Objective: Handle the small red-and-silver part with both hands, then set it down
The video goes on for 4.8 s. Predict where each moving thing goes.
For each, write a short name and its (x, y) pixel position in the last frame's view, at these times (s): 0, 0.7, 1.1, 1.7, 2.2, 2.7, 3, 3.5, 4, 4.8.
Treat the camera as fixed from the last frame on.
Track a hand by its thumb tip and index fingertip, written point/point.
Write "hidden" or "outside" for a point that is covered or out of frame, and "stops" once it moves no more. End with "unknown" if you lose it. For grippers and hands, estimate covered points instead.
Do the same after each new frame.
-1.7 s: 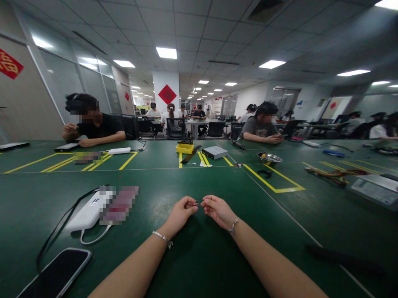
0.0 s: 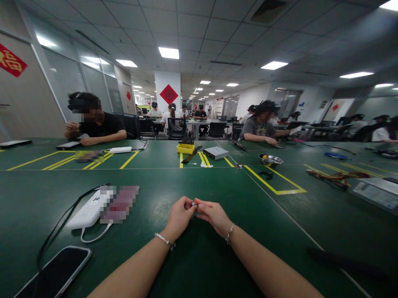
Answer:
small red plastic piece: (197, 202) (197, 200) hidden hidden hidden (265, 200) stops
small silver metal part: (193, 204) (194, 203) (197, 206) hidden hidden (264, 201) (264, 201) hidden hidden hidden
left hand: (195, 206)/(194, 206) (196, 205)/(194, 205) (199, 208)/(197, 208) (198, 215)/(201, 213) (201, 222)/(205, 219) (196, 216)/(198, 205) stops
right hand: (199, 206)/(194, 201) (198, 207)/(194, 200) (198, 205)/(197, 202) (260, 195)/(258, 195) (267, 195)/(264, 195) (202, 214)/(198, 205) (218, 203)/(214, 195) (263, 200)/(259, 198) (261, 196)/(259, 194) (198, 212)/(194, 207)

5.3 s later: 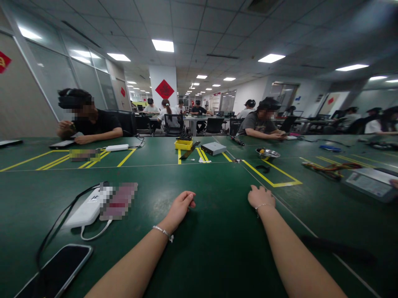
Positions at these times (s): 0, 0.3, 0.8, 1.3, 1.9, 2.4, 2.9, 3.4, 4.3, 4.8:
left hand: (193, 195)/(195, 196) (196, 199)/(196, 197) (199, 202)/(197, 198) (196, 198)/(199, 201) (200, 206)/(198, 203) (198, 203)/(197, 201) (196, 198)/(196, 200) (199, 203)/(197, 201) stops
right hand: (252, 190)/(251, 187) (257, 194)/(255, 196) (212, 196)/(209, 194) (203, 199)/(200, 197) (201, 199)/(201, 200) (201, 202)/(203, 200) (202, 200)/(201, 199) (199, 196)/(199, 198) (198, 200)/(193, 198) (197, 200)/(196, 199)

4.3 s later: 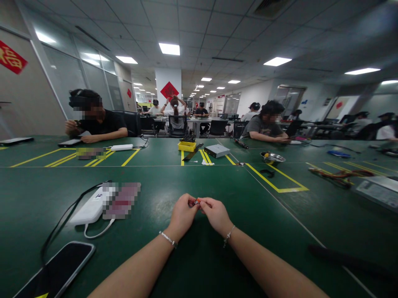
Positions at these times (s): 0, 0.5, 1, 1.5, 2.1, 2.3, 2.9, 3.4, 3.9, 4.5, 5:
left hand: (198, 204)/(196, 204) (199, 205)/(197, 204) (204, 210)/(204, 203) (204, 212)/(202, 206) (202, 214)/(203, 206) (203, 214)/(203, 207) (202, 212)/(202, 208) (202, 213)/(202, 208) (202, 213)/(202, 209) (202, 213)/(203, 209) (199, 212)/(203, 197)
right hand: (200, 203)/(196, 201) (199, 203)/(198, 202) (204, 204)/(205, 203) (203, 206)/(205, 206) (202, 207)/(203, 202) (202, 207)/(203, 202) (201, 206)/(202, 203) (201, 206)/(202, 203) (200, 206)/(202, 204) (199, 207)/(201, 204) (219, 193)/(217, 193)

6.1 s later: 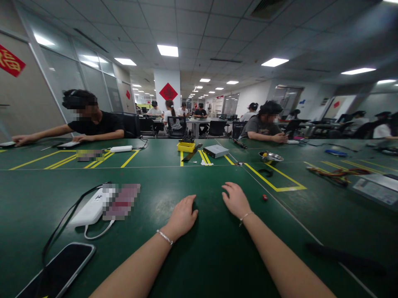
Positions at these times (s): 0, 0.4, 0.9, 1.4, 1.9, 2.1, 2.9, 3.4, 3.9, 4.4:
small silver metal part: (264, 199) (264, 199) hidden hidden hidden hidden (198, 203) (197, 204) (198, 205) hidden
right hand: (224, 194)/(223, 187) (217, 200)/(214, 193) (258, 194)/(263, 191) (258, 194)/(258, 198) (219, 196)/(218, 198) (198, 206)/(198, 206) (253, 198)/(250, 198) (212, 200)/(210, 198) (204, 204)/(205, 205) (204, 206)/(204, 203)

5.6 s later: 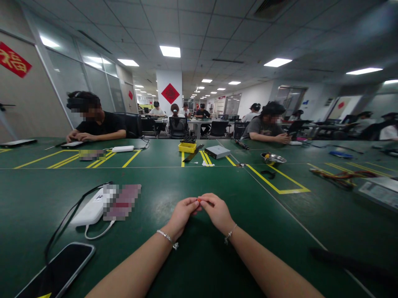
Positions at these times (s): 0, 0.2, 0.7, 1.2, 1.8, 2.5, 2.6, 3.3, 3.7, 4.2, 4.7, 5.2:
small red plastic piece: (200, 199) (198, 201) (200, 200) hidden hidden hidden hidden (263, 195) stops
small silver metal part: hidden hidden hidden hidden (204, 201) hidden hidden (265, 198) hidden hidden hidden hidden
left hand: (201, 202)/(203, 203) (201, 202)/(203, 204) (202, 201)/(205, 202) (201, 202)/(203, 205) (201, 202)/(203, 204) (197, 215)/(199, 209) stops
right hand: (203, 202)/(198, 200) (203, 204)/(196, 201) (200, 207)/(198, 200) (199, 208)/(200, 206) (209, 200)/(210, 197) (263, 196)/(268, 197) (263, 196)/(269, 197) (197, 221)/(194, 206) (248, 189)/(249, 188) (261, 195)/(263, 195) (262, 194)/(261, 196) (246, 189)/(243, 188)

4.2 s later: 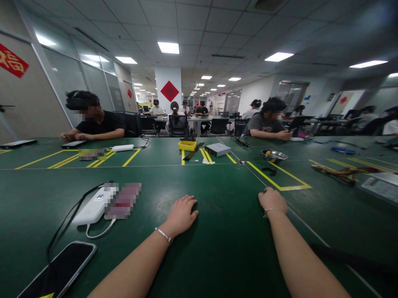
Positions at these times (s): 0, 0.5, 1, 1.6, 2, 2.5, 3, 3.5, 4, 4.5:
small red plastic piece: (264, 193) (264, 193) (264, 193) (264, 193) (247, 195) (227, 198) (207, 201) (210, 201) hidden hidden
right hand: (262, 193)/(264, 192) (263, 191)/(262, 193) (247, 186)/(244, 186) (210, 199)/(206, 191) (258, 193)/(257, 190) (237, 191)/(235, 193) (209, 198)/(206, 199) (210, 194)/(209, 197) (209, 198)/(206, 195) (204, 201)/(200, 199)

